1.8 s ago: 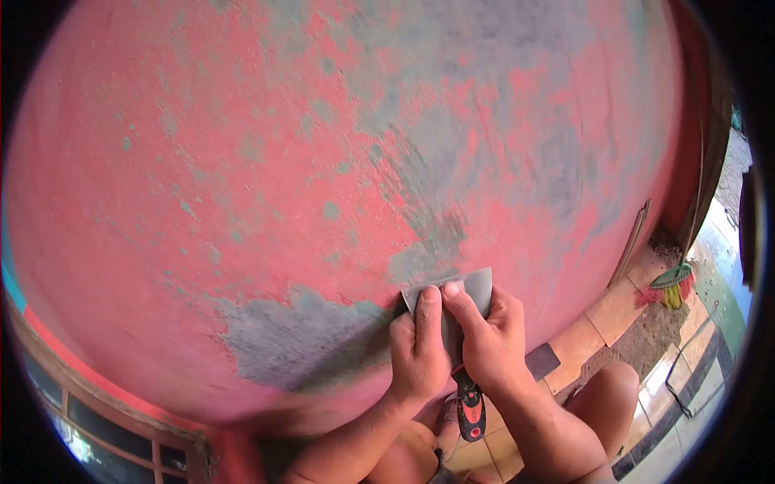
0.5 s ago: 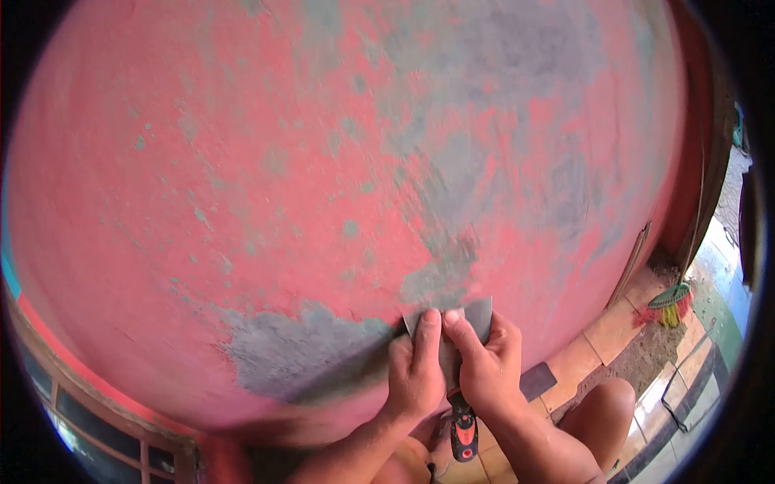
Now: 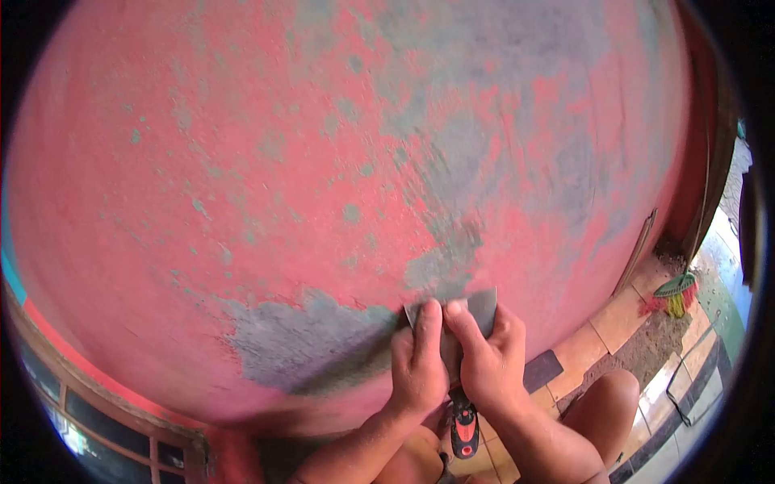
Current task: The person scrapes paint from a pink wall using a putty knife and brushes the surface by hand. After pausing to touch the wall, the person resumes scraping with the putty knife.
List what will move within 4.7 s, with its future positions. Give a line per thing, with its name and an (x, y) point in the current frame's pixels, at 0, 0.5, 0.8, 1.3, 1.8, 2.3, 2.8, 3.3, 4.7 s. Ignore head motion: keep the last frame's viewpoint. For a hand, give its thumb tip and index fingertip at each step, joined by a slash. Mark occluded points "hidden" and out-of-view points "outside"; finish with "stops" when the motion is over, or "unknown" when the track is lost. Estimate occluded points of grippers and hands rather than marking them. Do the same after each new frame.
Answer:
left hand: (423, 304)/(458, 322) (433, 304)/(461, 317) (436, 301)/(464, 312) (438, 296)/(464, 322) (442, 293)/(469, 301) (439, 305)/(466, 315) (434, 296)/(464, 312) (433, 307)/(458, 323) (428, 305)/(455, 326)
right hand: (455, 311)/(451, 321) (459, 306)/(457, 316) (462, 301)/(458, 312) (466, 301)/(461, 314) (468, 294)/(464, 306) (467, 305)/(462, 315) (461, 302)/(458, 314) (462, 305)/(457, 318) (451, 312)/(447, 319)

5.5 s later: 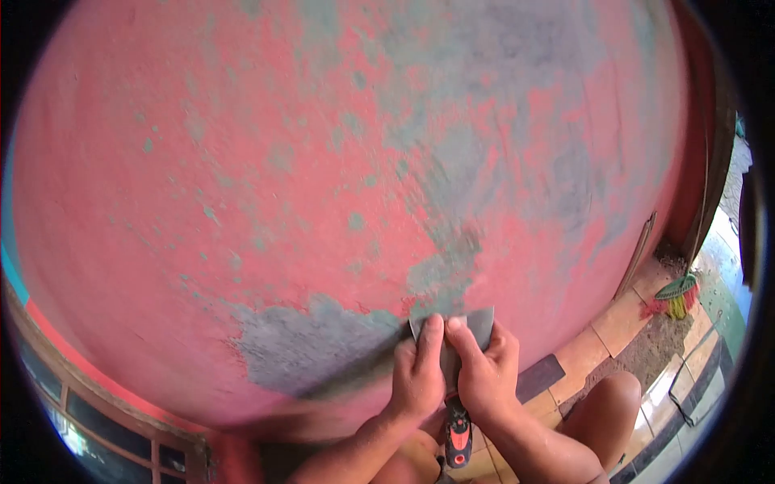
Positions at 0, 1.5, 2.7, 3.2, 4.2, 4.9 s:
putty knife with black and orange handle: (454, 386) (454, 378) (453, 380) (450, 378) (447, 371) (453, 373)
left hand: (428, 318)/(455, 331) (429, 318)/(455, 334) (423, 320)/(455, 331) (423, 311)/(456, 325) (416, 306)/(450, 325) (423, 309)/(454, 317)

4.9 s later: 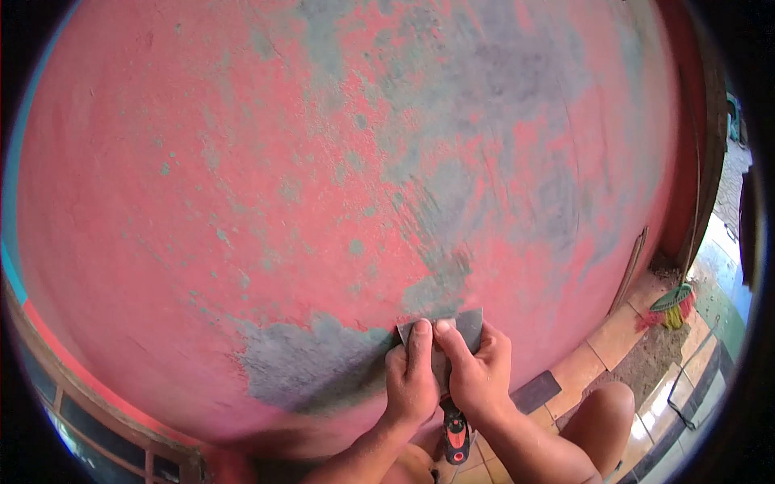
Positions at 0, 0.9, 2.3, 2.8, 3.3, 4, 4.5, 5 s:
putty knife with black and orange handle: (447, 386) (558, 356) (563, 380) (567, 381) (563, 371) (539, 389) (508, 406) (484, 376)
left hand: (418, 327)/(448, 335) (457, 380)/(467, 345) (428, 421)/(433, 399) (421, 419)/(425, 395) (421, 417)/(425, 394) (440, 425)/(444, 396) (495, 365)/(509, 354) (441, 321)/(479, 323)
right hand: (445, 326)/(442, 335) (572, 296)/(564, 303) (579, 311)/(572, 314) (584, 313)/(575, 318) (580, 306)/(569, 313) (536, 331)/(529, 341) (502, 353)/(493, 363) (474, 316)/(473, 335)

